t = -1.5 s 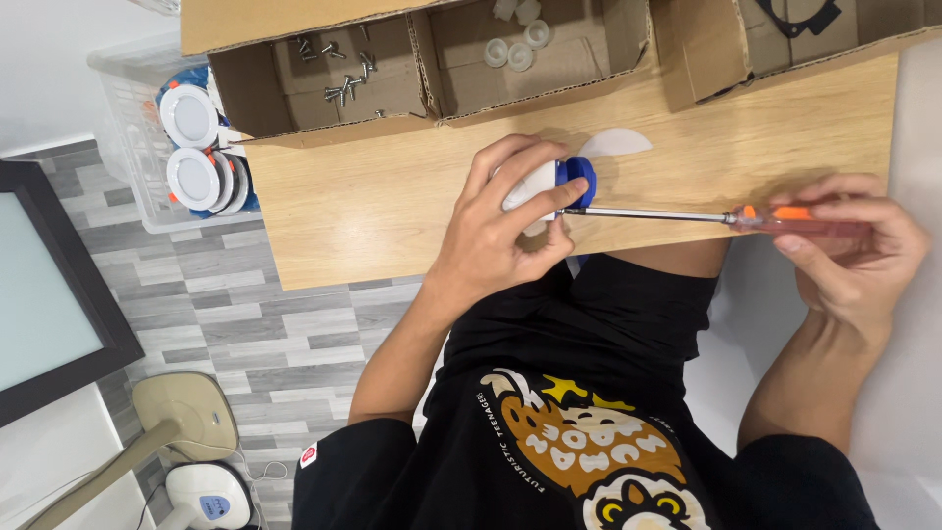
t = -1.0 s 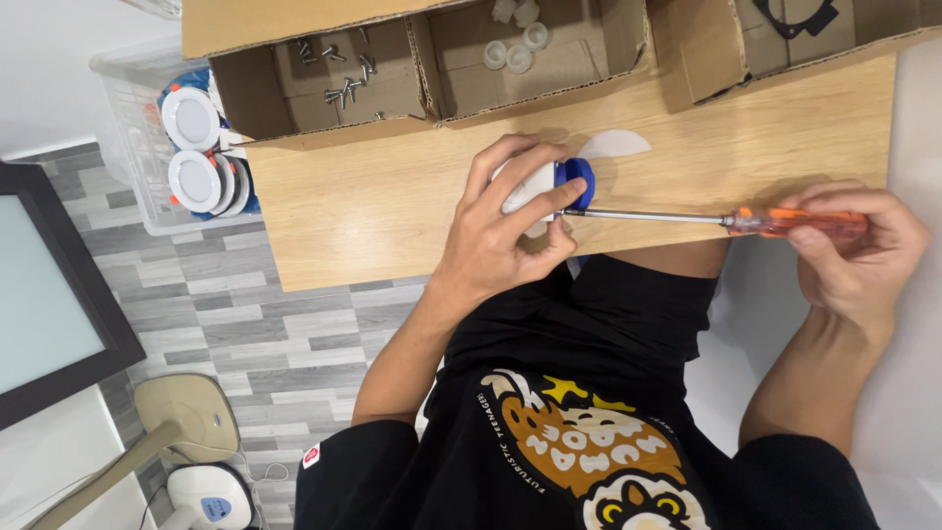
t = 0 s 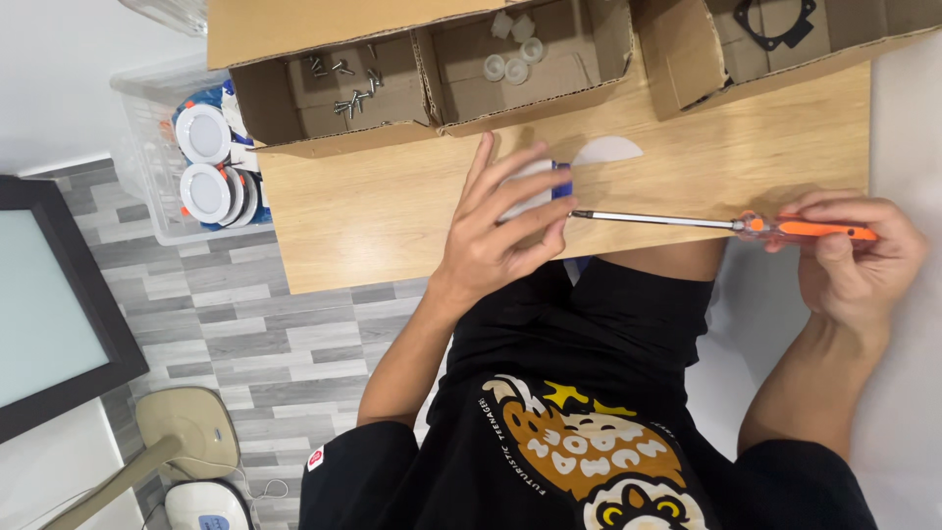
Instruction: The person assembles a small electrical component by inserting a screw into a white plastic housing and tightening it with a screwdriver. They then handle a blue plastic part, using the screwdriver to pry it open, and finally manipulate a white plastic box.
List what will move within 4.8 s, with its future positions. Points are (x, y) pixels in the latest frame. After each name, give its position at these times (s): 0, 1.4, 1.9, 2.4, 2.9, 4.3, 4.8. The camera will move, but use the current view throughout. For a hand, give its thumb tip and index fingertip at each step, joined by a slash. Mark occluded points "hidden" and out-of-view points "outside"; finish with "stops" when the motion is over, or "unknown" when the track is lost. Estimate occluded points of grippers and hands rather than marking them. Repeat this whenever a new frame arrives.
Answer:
orange-handled screwdriver: (740, 225) (776, 201) (753, 226) (739, 232) (734, 235) (725, 240) (721, 239)
white plastic housing: (530, 191) (536, 203) stops
blue socket with hinged lid: (562, 183) (568, 200) (569, 203) (568, 205) (574, 206) stops
left hand: (567, 212)/(573, 206) (572, 225)/(551, 168) (574, 234)/(561, 217) (573, 236)/(570, 214) (570, 235)/(577, 212) (563, 233)/(581, 211) (561, 238)/(583, 218)
right hand: (829, 242)/(814, 213) (880, 201)/(872, 199) (860, 214)/(854, 214) (844, 221)/(841, 215) (838, 223)/(812, 221) (762, 259)/(796, 234) (767, 243)/(793, 230)

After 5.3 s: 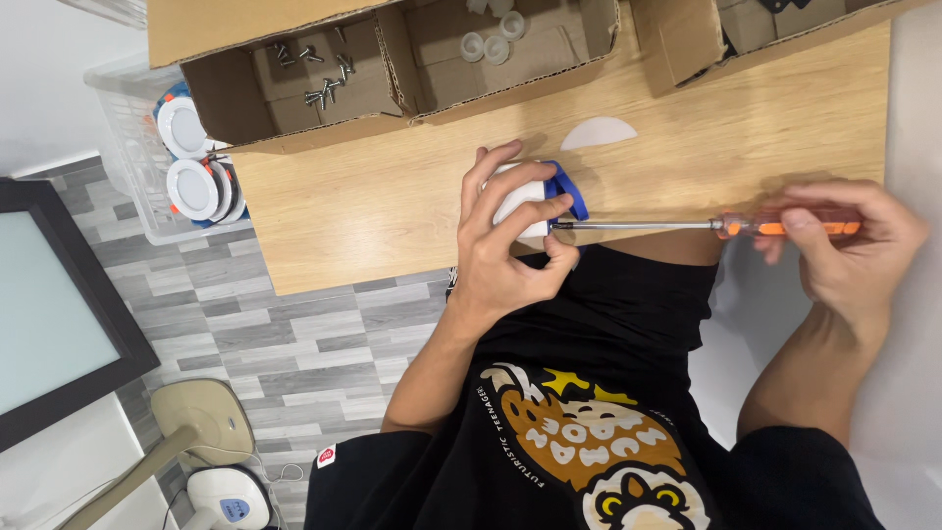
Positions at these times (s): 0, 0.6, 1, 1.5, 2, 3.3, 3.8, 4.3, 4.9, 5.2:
orange-handled screwdriver: (721, 225) (721, 225) (725, 219) (725, 218) (725, 219) hidden hidden (750, 115) (607, 137) (603, 145)
small metal screw: (553, 225) (550, 226) (548, 225) (549, 224) (552, 226) hidden hidden (246, 75) hidden hidden
left hand: (546, 229)/(569, 208) (544, 229)/(569, 211) (545, 226)/(569, 211) (549, 227)/(568, 211) (549, 231)/(567, 212) (556, 223)/(561, 223) (445, 174)/(429, 159) (256, 77)/(239, 87) (701, 427)/(697, 428) (691, 460)/(683, 457)
right hand: (785, 207)/(792, 193) (798, 192)/(780, 190) (771, 235)/(810, 206) (775, 229)/(811, 197) (785, 213)/(801, 193) unknown

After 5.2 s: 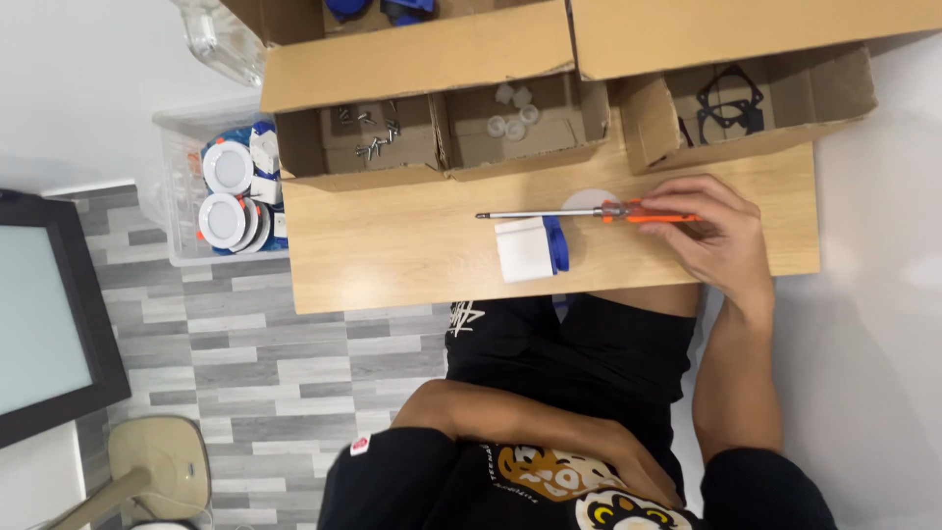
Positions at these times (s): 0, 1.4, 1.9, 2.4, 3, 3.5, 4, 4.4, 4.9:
white plastic housing: (523, 249) (549, 260) (560, 268) (560, 272) (546, 258) (564, 256) stops
blue socket with hinged lid: (558, 244) (569, 256) (574, 263) (572, 264) (564, 247) (606, 260) (548, 242) (533, 271) hidden
black rubber gasket: hidden hidden hidden hidden hidden (619, 252) (730, 176) (745, 112) hidden
left hand: (672, 523)/(665, 524) (576, 282)/(578, 217) (591, 298)/(595, 222) (592, 291)/(596, 238) (587, 290)/(588, 228) (620, 316)/(614, 249) (574, 291)/(536, 225) (491, 380)/(548, 203) unknown
right hand: (639, 221)/(646, 201) (639, 232)/(642, 211) (640, 238)/(642, 215) (634, 243)/(639, 217) (626, 237)/(639, 213) (623, 220)/(625, 211) (784, 181)/(781, 182) (778, 143)/(771, 142) (596, 224)/(583, 208)

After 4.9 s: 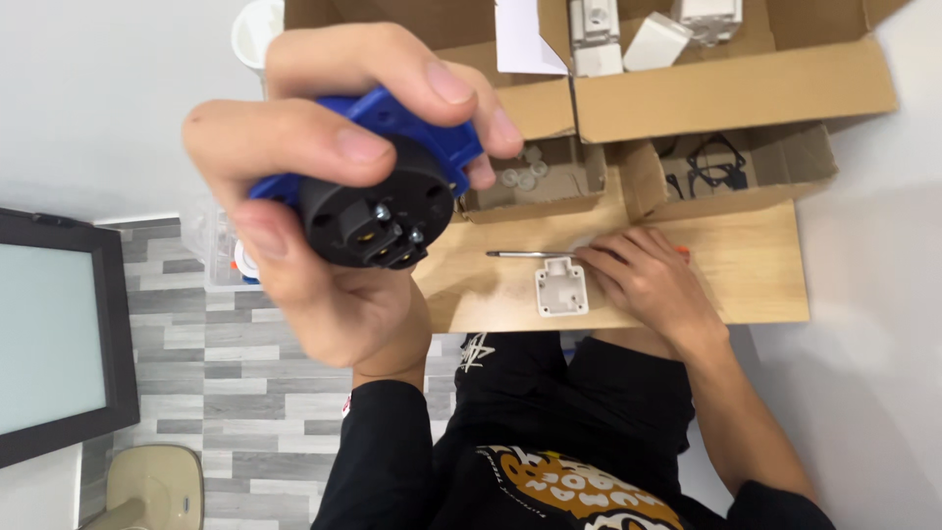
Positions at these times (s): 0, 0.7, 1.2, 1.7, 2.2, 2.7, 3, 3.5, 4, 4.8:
orange-handled screwdriver: (581, 255) (705, 136) (644, 121) (653, 110) (665, 89) (632, 120) (629, 122) (635, 98) (609, 97) (610, 118)
blue socket with hinged lid: (375, 184) (287, 127) (362, 104) (399, 94) (437, 80) (411, 97) (390, 84) (423, 72) (417, 65) (403, 70)
left hand: (250, 207)/(355, 157) (192, 115)/(312, 93) (312, 68)/(402, 72) (357, 53)/(437, 68) outside/(464, 48) (387, 35)/(457, 66) (337, 16)/(422, 55) outside/(456, 44) outside/(448, 32) outside/(431, 40)
right hand: (590, 267)/(579, 252) (724, 151)/(719, 127) (682, 111)/(655, 109) (704, 92)/(662, 86) (701, 79)/(644, 92) (698, 97)/(637, 113) (708, 87)/(632, 110) (689, 59)/(621, 93) (688, 62)/(600, 89) (689, 76)/(603, 104)

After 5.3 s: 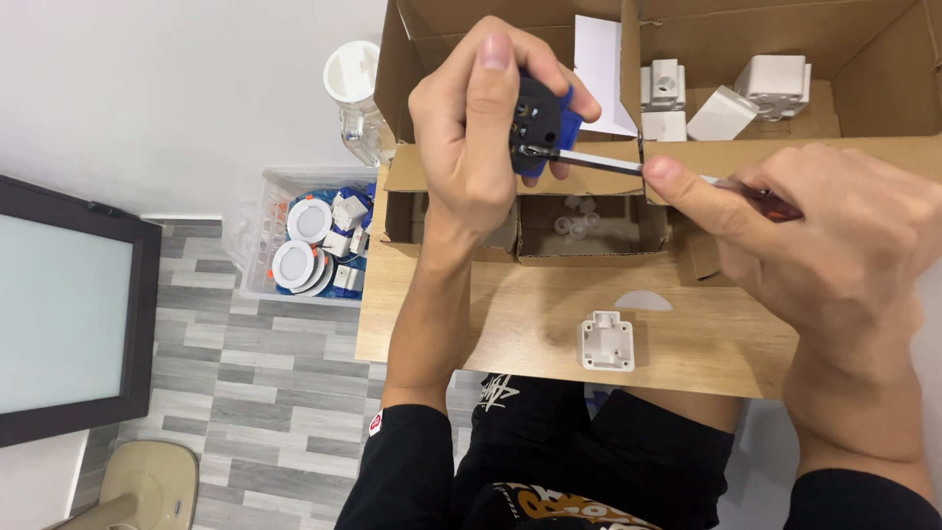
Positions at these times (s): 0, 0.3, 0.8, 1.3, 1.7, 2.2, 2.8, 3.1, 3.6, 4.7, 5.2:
orange-handled screwdriver: (677, 174) (686, 158) (780, 98) (803, 106) (739, 227) (715, 235) (938, 111) (936, 95) (898, 181) (811, 265) (864, 255)
blue socket with hinged lid: (537, 127) (515, 101) (540, 59) (606, 110) (658, 104) (681, 135) (667, 149) (660, 154) (653, 153) (668, 136) (678, 161)
left hand: (493, 40)/(555, 91) (464, 43)/(521, 60) (582, 125)/outside (659, 160)/(639, 18) (631, 182)/outside (670, 142)/(732, 6) (642, 94)/(755, 27) (633, 88)/(755, 62) (631, 88)/(745, 66) (692, 194)/(716, 31) (716, 209)/(714, 56)
right hand: (742, 137)/(655, 168) (753, 122)/(677, 144) (777, 98)/(788, 65) (771, 97)/(802, 65) (669, 193)/(738, 85) (643, 164)/(716, 92) (857, 102)/(779, 170) (877, 77)/(796, 182) (783, 179)/(730, 110) (721, 215)/(770, 90) (730, 168)/(763, 102)

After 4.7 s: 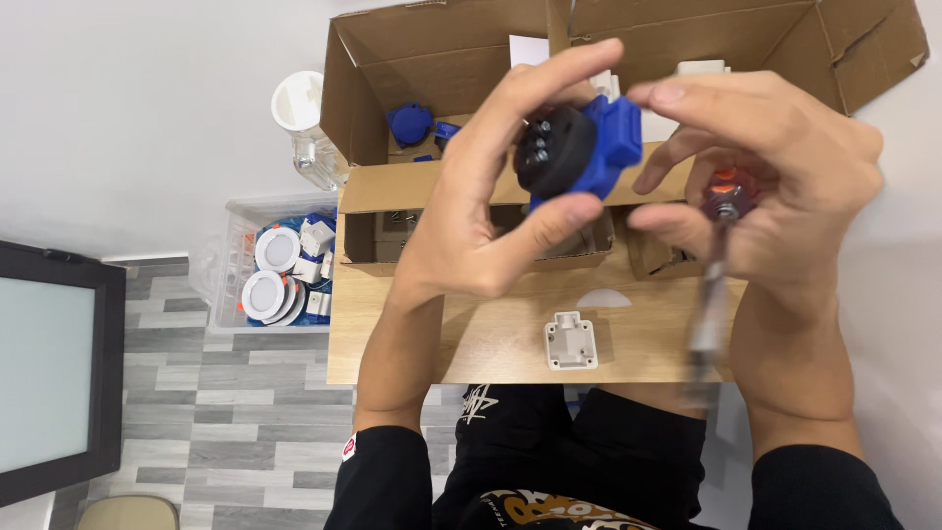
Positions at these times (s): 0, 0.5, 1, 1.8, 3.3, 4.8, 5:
orange-handled screwdriver: (717, 258) (767, 244) (781, 238) (805, 233) (776, 243) (742, 243) (706, 237)
blue socket with hinged lid: (577, 150) (594, 172) (608, 165) (615, 152) (597, 159) (219, 91) (215, 110)
left hand: (599, 202)/(601, 55) (630, 213)/(600, 78) (614, 218)/(594, 79) (605, 189)/(600, 108) (592, 175)/(602, 100) (134, 87)/(201, 33) (121, 104)/(201, 59)
right hand: (634, 218)/(663, 102) (646, 173)/(665, 112) (658, 155)/(681, 113) (670, 161)/(689, 98) (652, 176)/(676, 103) (661, 144)/(683, 107) (646, 139)/(670, 111)

